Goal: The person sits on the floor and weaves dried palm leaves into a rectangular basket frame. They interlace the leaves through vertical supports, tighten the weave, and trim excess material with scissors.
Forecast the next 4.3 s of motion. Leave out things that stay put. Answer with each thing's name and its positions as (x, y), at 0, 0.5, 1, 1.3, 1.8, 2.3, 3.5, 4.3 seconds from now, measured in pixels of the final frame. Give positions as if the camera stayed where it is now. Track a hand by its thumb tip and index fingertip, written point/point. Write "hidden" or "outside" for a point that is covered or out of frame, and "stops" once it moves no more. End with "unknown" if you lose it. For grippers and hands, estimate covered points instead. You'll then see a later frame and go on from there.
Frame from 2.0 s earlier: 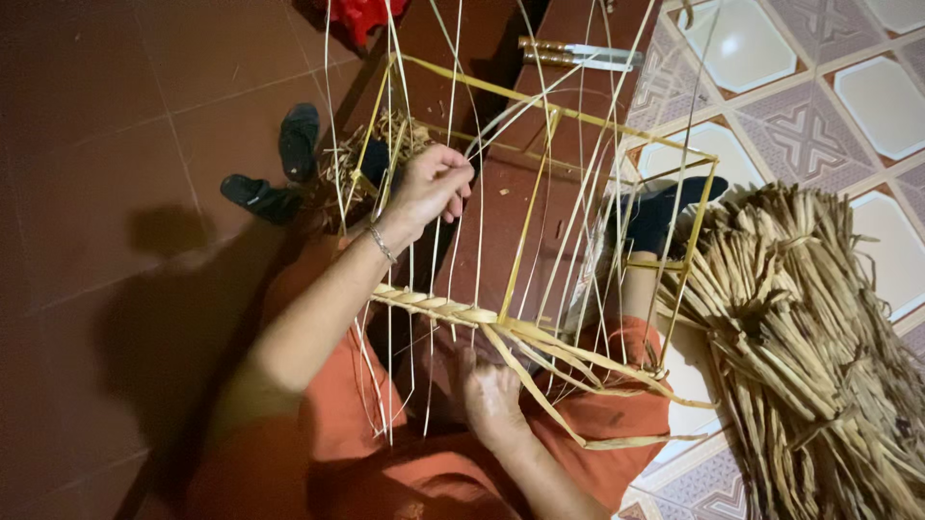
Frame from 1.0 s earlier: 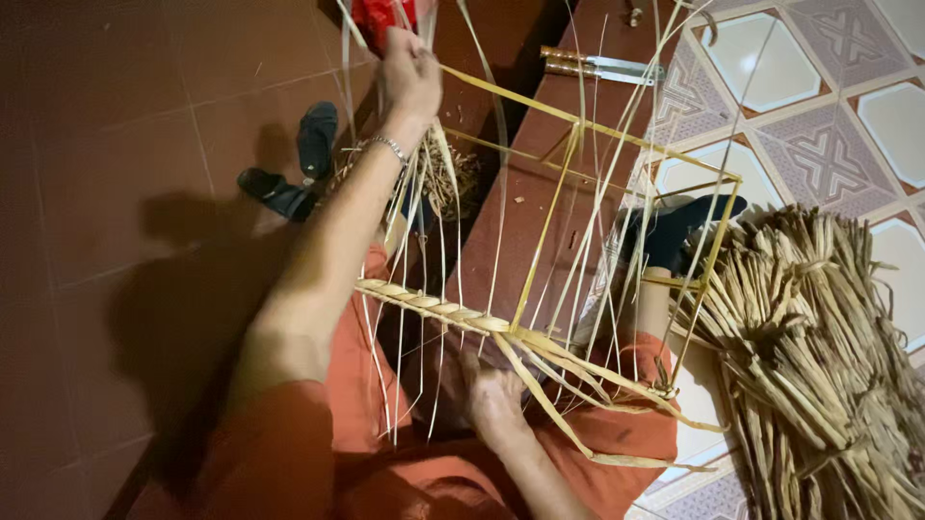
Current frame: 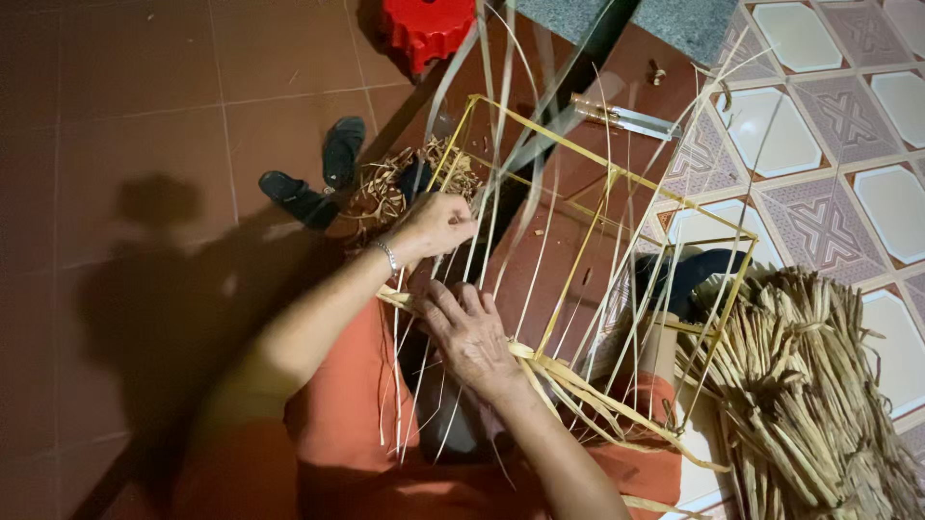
yellow rectangular basket frame with white stakes: (571, 260) (573, 264) (570, 268) (567, 266) (561, 262) (561, 258) (548, 256) (565, 260)
braided dried leaf strands: (585, 393) (585, 393) (564, 375) (559, 386) (556, 388) (557, 393) (564, 405) (563, 382)
left hand: (478, 224)/(470, 224) (459, 192)/(447, 180) (501, 296)/(499, 298) (512, 317)/(526, 319) (565, 327)/(572, 290) (584, 339)/(610, 291) (683, 380)/(669, 352) (558, 339)/(549, 338)
right hand: (444, 343)/(427, 297) (434, 330)/(446, 280) (551, 386)/(564, 367) (579, 392)/(591, 385) (590, 351)/(609, 319) (746, 404)/(765, 397) (597, 417)/(599, 425) (555, 417)/(568, 410)

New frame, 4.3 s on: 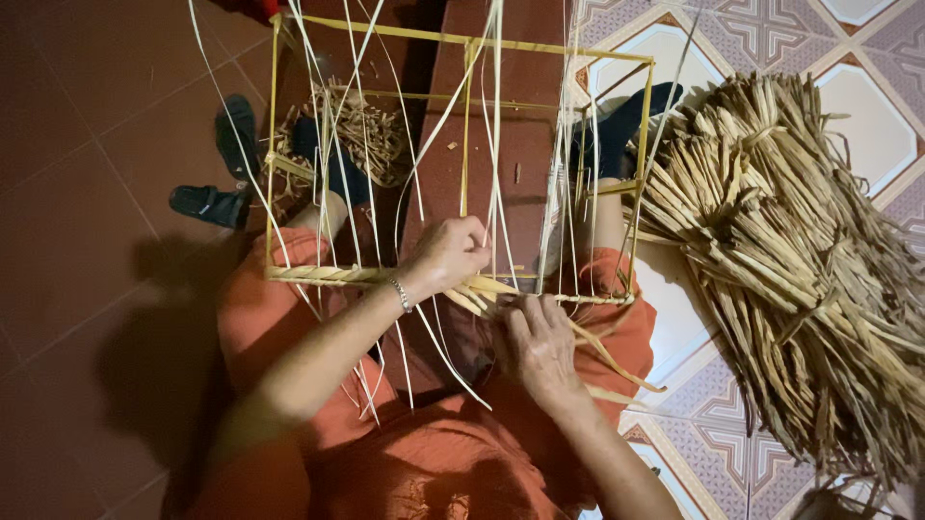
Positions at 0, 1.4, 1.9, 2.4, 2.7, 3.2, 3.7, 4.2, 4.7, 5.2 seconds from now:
braided dried leaf strands: (488, 292) (501, 279) (500, 294) (499, 296) (505, 298) (521, 293) (510, 251) (491, 241) (514, 280) (507, 302)
left hand: (487, 250)/(480, 251) (479, 267)/(476, 258) (481, 281)/(478, 277) (481, 262)/(472, 248) (476, 257)/(478, 265) (480, 298)/(494, 271) (484, 272)/(474, 277) (482, 267)/(477, 251) (483, 295)/(492, 286) (500, 264)/(495, 254)
right hand: (501, 326)/(508, 316) (542, 292)/(545, 263) (491, 280)/(526, 273) (522, 301)/(539, 297) (528, 331)/(526, 304) (561, 285)/(560, 269) (514, 271)/(516, 259) (510, 264)/(508, 259) (511, 272)/(521, 260) (524, 299)/(533, 306)

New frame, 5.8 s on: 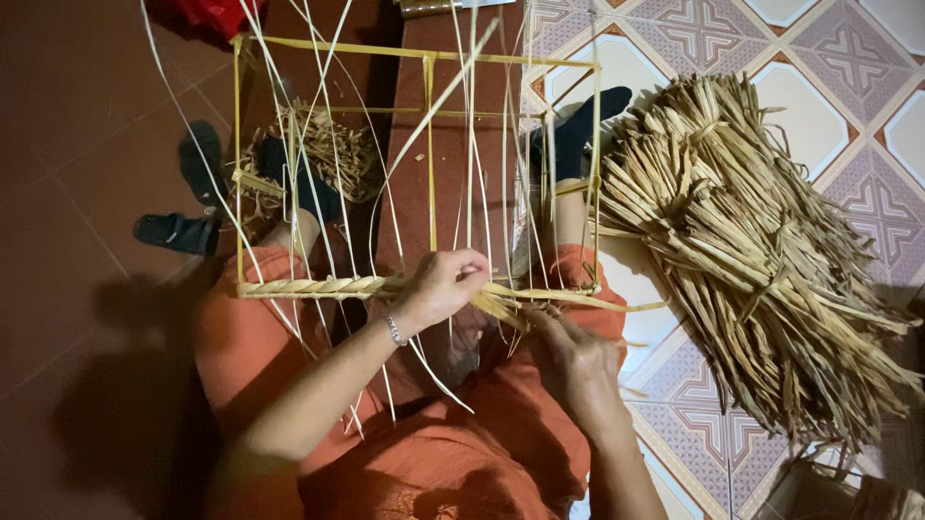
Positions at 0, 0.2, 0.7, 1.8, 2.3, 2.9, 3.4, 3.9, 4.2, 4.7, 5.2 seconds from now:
braided dried leaf strands: (503, 300) (508, 300) (502, 251) (507, 255) (501, 297) (524, 303) (515, 304) (518, 281) (511, 277) (506, 285) (519, 291)
left hand: (481, 277)/(485, 277) (474, 298)/(493, 275) (478, 280)/(475, 283) (483, 271)/(482, 264) (493, 276)/(490, 276) (495, 267)/(502, 262) (487, 309)/(508, 280) (491, 289)/(498, 277) (497, 294)/(491, 286) (494, 271)/(488, 268) (505, 295)/(511, 287)
right hand: (537, 336)/(530, 308) (545, 324)/(539, 311) (513, 275)/(521, 254) (504, 300)/(489, 289) (511, 285)/(518, 280) (583, 315)/(596, 295) (525, 360)/(544, 321) (561, 275)/(553, 261) (513, 283)/(512, 271) (516, 290)/(518, 286) (534, 284)/(546, 294)

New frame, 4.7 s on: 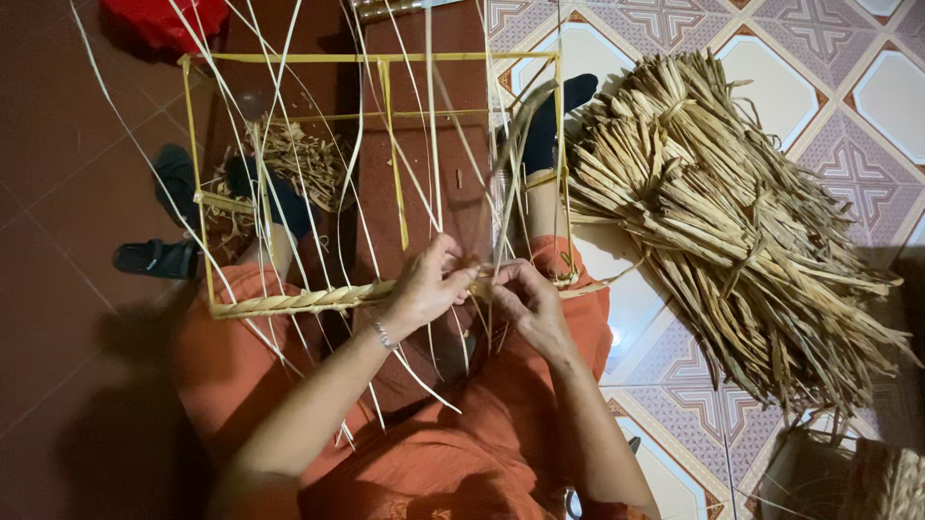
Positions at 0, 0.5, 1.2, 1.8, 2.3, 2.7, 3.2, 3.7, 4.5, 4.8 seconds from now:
braided dried leaf strands: (484, 282) (497, 286) (513, 296) (517, 294) (519, 261) (516, 259) (509, 256) (519, 277) (530, 290) (527, 294)
left hand: (471, 269)/(465, 266) (484, 292)/(490, 283) (487, 266)/(481, 244) (482, 295)/(507, 271) (495, 278)/(494, 280) (495, 278)/(489, 276) (497, 266)/(489, 257) (506, 276)/(511, 270) (508, 262)/(502, 247) (502, 265)/(503, 264)
right hand: (494, 286)/(496, 282) (511, 278)/(523, 287) (526, 315)/(548, 318) (532, 348)/(514, 329) (555, 262)/(561, 266) (508, 279)/(514, 265) (513, 295)/(505, 283) (532, 277)/(546, 276) (545, 314)/(587, 271) (533, 339)/(536, 312)

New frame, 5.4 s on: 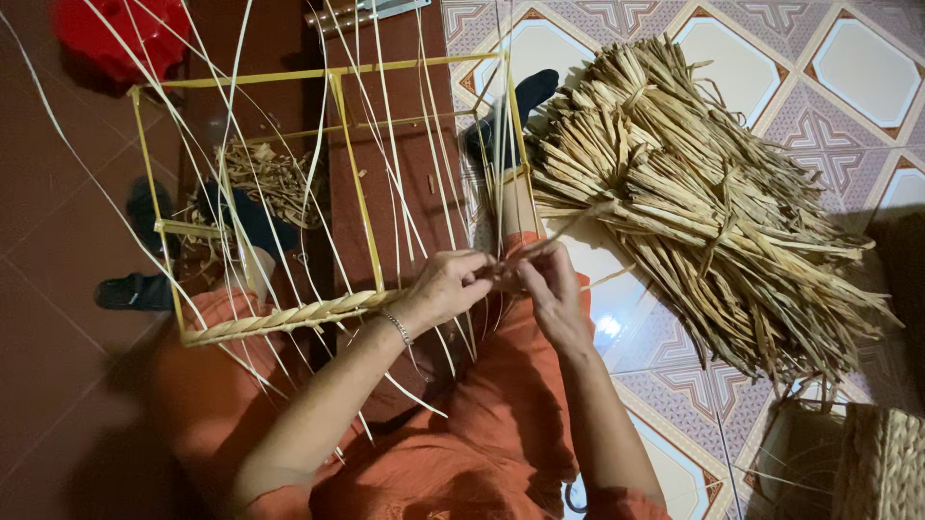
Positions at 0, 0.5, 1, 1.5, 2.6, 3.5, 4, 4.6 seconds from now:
braided dried leaf strands: (503, 270) (482, 255) (504, 267) (511, 260) (508, 296) (525, 295) (509, 292) (496, 289)
long dried palm leaf: hidden hidden hidden hidden hidden (675, 205) (618, 279) (603, 283)
left hand: (490, 281)/(495, 275) (477, 276)/(476, 243) (487, 281)/(487, 273) (493, 286)/(494, 282) (498, 273)/(490, 278) (498, 281)/(502, 274) (492, 287)/(490, 289) (483, 300)/(482, 297)
right hand: (525, 265)/(522, 257) (491, 279)/(489, 255) (510, 276)/(508, 272) (509, 281)/(512, 262) (521, 298)/(520, 295) (640, 211)/(645, 208) (527, 277)/(537, 278) (511, 284)/(525, 279)

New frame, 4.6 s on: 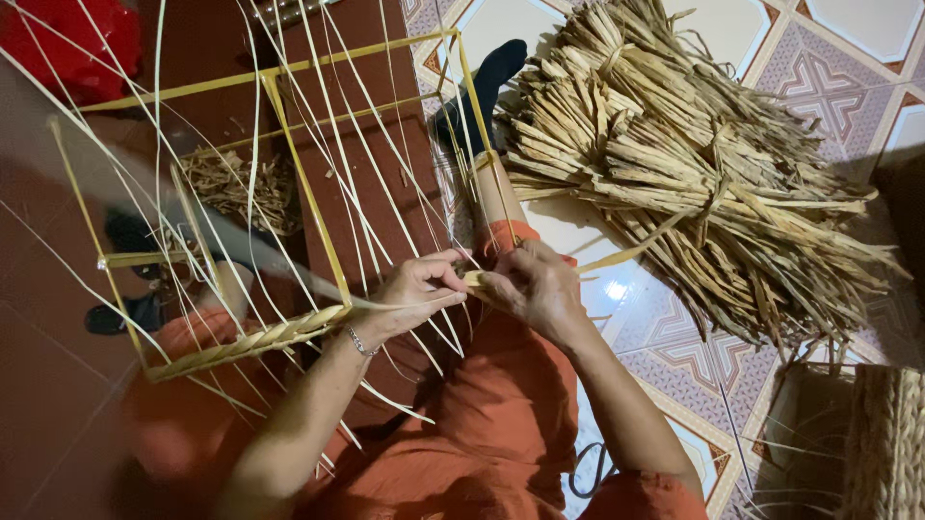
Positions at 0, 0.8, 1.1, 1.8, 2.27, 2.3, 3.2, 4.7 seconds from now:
braided dried leaf strands: (474, 285) (489, 283) (492, 281) (510, 282) (489, 257) (488, 256) (484, 249) (525, 280)
long dried palm leaf: (585, 267) (582, 255) (583, 255) (587, 257) (597, 260) (596, 259) (607, 273) (614, 292)
left hand: (463, 296)/(462, 293) (463, 258)/(455, 212) (463, 255)/(454, 214) (482, 257)/(484, 254) (481, 285)/(487, 267) (483, 281)/(487, 267) (477, 260)/(474, 249) (483, 256)/(491, 245)
right hand: (488, 279)/(503, 271) (501, 304)/(515, 275) (513, 299)/(510, 284) (522, 300)/(518, 295) (500, 264)/(498, 251) (497, 258)/(495, 245) (502, 278)/(496, 269) (539, 316)/(533, 318)

